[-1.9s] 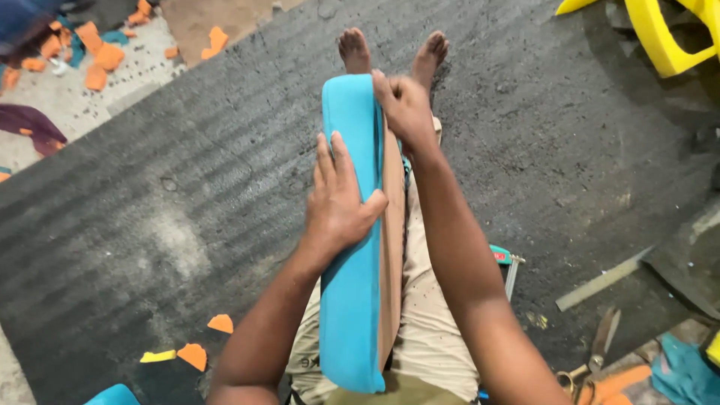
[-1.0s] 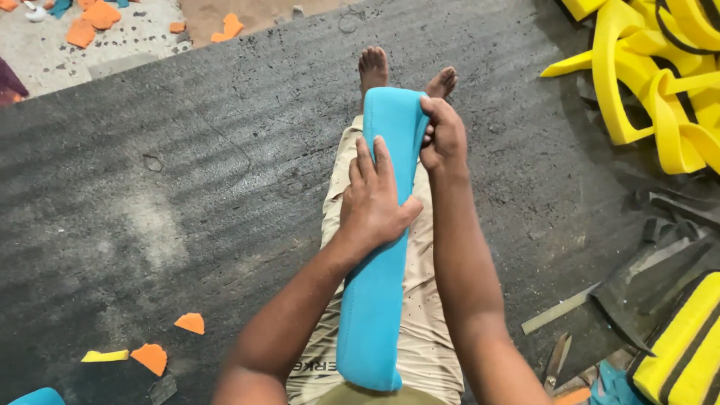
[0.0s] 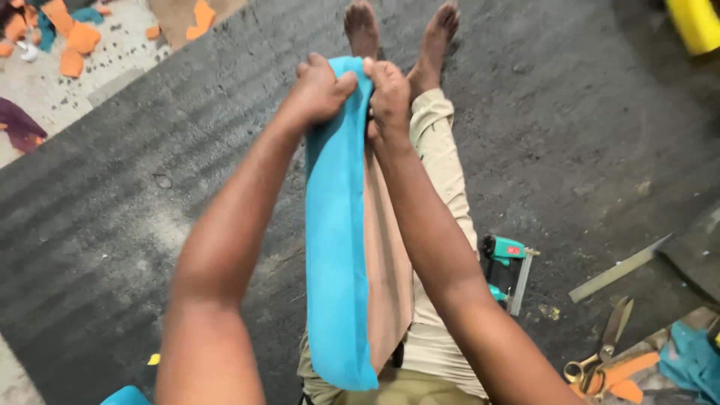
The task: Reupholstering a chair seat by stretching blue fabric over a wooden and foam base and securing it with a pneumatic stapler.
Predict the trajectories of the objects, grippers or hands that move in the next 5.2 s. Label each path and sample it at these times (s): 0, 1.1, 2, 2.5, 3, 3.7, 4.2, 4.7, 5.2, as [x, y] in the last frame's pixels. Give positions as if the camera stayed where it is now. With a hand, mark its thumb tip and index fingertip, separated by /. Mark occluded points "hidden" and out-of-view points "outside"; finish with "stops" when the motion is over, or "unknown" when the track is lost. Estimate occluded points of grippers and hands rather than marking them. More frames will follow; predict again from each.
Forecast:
blue fabric-covered chair seat: [351, 231] [353, 219] [382, 210] [462, 237] [411, 242] [398, 254] [378, 241] [382, 245] [392, 255]
teal pneumatic stapler: [506, 272] [487, 172] [509, 275] [510, 302] [512, 335] hidden hidden hidden hidden
left hand: [357, 67]/[317, 55] [362, 80]/[352, 79] [376, 104]/[374, 87] [409, 272]/[391, 231] [327, 195]/[324, 185] [268, 199]/[282, 220] [260, 223]/[261, 227] [263, 221]/[267, 228] [281, 248]/[285, 255]
right hand: [372, 59]/[372, 70] [473, 192]/[479, 185] [498, 265]/[512, 261] [527, 283]/[557, 261] [452, 337]/[455, 313] [526, 257]/[507, 245] [491, 261]/[468, 257] [495, 248]/[486, 248] [498, 258]/[491, 253]

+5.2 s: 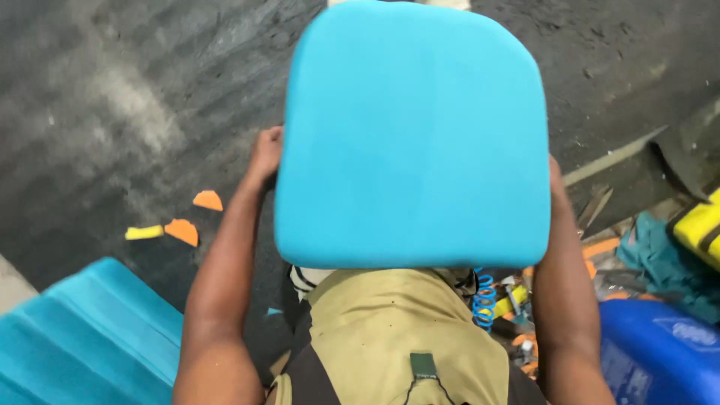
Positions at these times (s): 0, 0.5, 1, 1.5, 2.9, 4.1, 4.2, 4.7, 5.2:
blue fabric-covered chair seat: [414, 137] [411, 129] [418, 111] [409, 124] [389, 132] [407, 69] [400, 79] [433, 61] [331, 36]
left hand: [287, 127]/[293, 134] [282, 122]/[288, 144] [283, 121]/[287, 142] [275, 49]/[274, 84] [258, 24]/[251, 21] [484, 239]/[475, 223] [479, 253]/[473, 238] [395, 119]/[392, 51] [308, 56]/outside
right hand: [533, 144]/[525, 137] [440, 134]/[477, 87] [288, 112]/[313, 44] [288, 119]/[308, 53] [595, 75]/[512, 60] [438, 104]/[438, 113] [437, 110]/[434, 124] [502, 63]/[492, 80] [377, 45]/[380, 68]

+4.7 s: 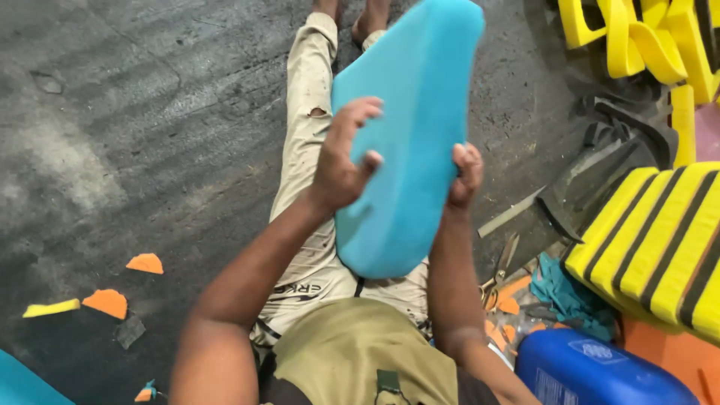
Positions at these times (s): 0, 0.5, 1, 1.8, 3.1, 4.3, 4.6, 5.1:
blue fabric-covered chair seat: [405, 141] [336, 117] [323, 120] [345, 119] [428, 115] [423, 152] [435, 142] [437, 135]
teal pneumatic stapler: hidden [447, 236] [447, 236] [460, 150] [448, 228] stops
left hand: [403, 180]/[394, 133] [322, 131]/[278, 79] [302, 140]/[245, 93] [339, 123]/[278, 69] [438, 175]/[385, 103] [445, 204]/[470, 180] [444, 216]/[453, 221] [460, 216]/[464, 221]
right hand: [455, 145]/[448, 156] [367, 126]/[368, 143] [335, 138]/[342, 149] [438, 167]/[442, 155] [454, 162]/[453, 159] [435, 245]/[444, 245] [433, 255]/[452, 261] [437, 235]/[444, 235]

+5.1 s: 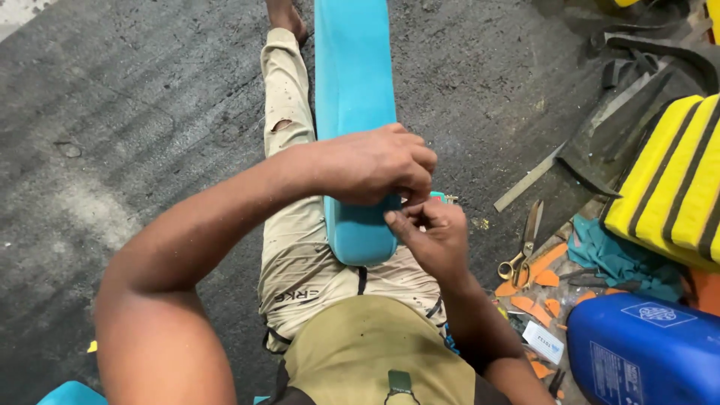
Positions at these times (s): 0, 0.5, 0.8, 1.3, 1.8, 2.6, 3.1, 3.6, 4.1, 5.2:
blue fabric-covered chair seat: [357, 118] [356, 97] [338, 98] [320, 112] [276, 124] [267, 128] [273, 119] [270, 133] [269, 139] [289, 101]
teal pneumatic stapler: [441, 200] [441, 200] [441, 200] [441, 200] [441, 200] [441, 200] [431, 197] [347, 172] [406, 158] hidden
left hand: [397, 196]/[403, 200] [386, 179]/[396, 182] [383, 173]/[397, 175] [362, 168]/[366, 159] [230, 189]/[226, 118] [285, 193]/[210, 160] [301, 181]/[230, 150] [282, 183]/[209, 150] [307, 194]/[212, 162] [331, 164]/[234, 101]
right hand: [392, 218]/[400, 217] [392, 203]/[406, 208] [381, 191]/[398, 202] [368, 181]/[375, 190] [323, 171]/[339, 197] [340, 182]/[346, 192] [422, 201]/[429, 198] [364, 193]/[357, 166] [397, 189]/[396, 163] [338, 110]/[330, 121]

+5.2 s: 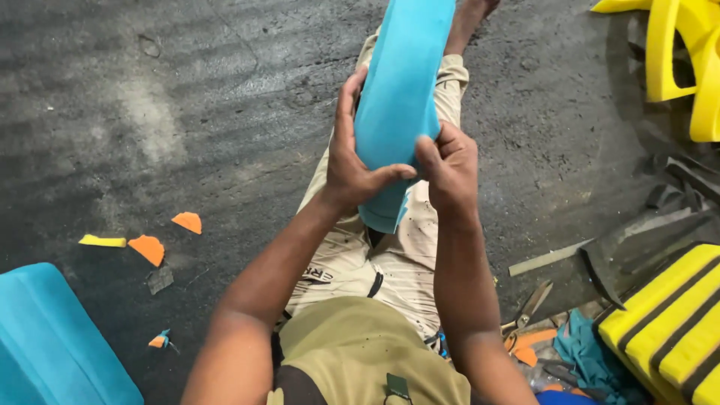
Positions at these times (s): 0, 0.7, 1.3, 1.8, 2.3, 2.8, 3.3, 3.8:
blue fabric-covered chair seat: [402, 101] [366, 82] [380, 84] [393, 93] [390, 102] [390, 101] [393, 96] [398, 99]
teal pneumatic stapler: hidden [458, 256] [458, 256] [458, 256] [466, 238] [480, 244] [421, 139] [414, 130]
left hand: [412, 176]/[353, 77] [361, 143]/[336, 94] [359, 119]/[353, 117] [351, 115]/[339, 58] [344, 103]/[319, 36] [349, 108]/[327, 44] [345, 115]/[328, 49] [348, 120]/[332, 55]
right hand: [439, 131]/[424, 137] [388, 119]/[386, 141] [379, 108]/[376, 110] [355, 124]/[358, 124] [452, 218]/[464, 207] [465, 241]/[479, 242] [412, 173]/[414, 152] [409, 169]/[412, 157]

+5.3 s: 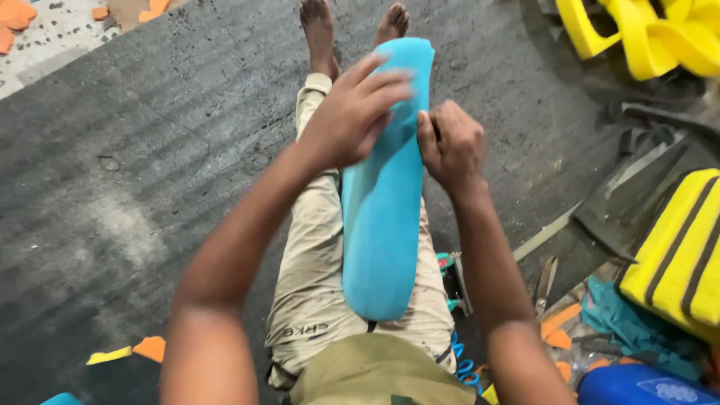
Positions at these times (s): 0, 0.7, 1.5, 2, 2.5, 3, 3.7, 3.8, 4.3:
blue fabric-covered chair seat: [387, 180] [374, 160] [347, 166] [344, 190] [312, 162] [344, 177] [342, 176] [341, 172] [344, 167]
teal pneumatic stapler: [452, 281] [452, 281] [452, 281] [452, 281] [456, 270] [464, 154] [438, 102] [441, 117] [427, 140]
left hand: [393, 121]/[402, 94] [411, 73]/[418, 68] [323, 95]/[293, 52] [328, 115]/[287, 75] [287, 103]/[263, 55] [323, 116]/[260, 68] [326, 112]/[267, 61] [326, 113]/[266, 63] [328, 107]/[266, 55]
right hand: [419, 113]/[432, 128] [401, 84]/[401, 98] [365, 88]/[370, 110] [356, 113]/[351, 123] [444, 271]/[448, 262] [426, 170]/[433, 155] [392, 136]/[390, 108] [401, 146]/[398, 119] [398, 163]/[398, 139]

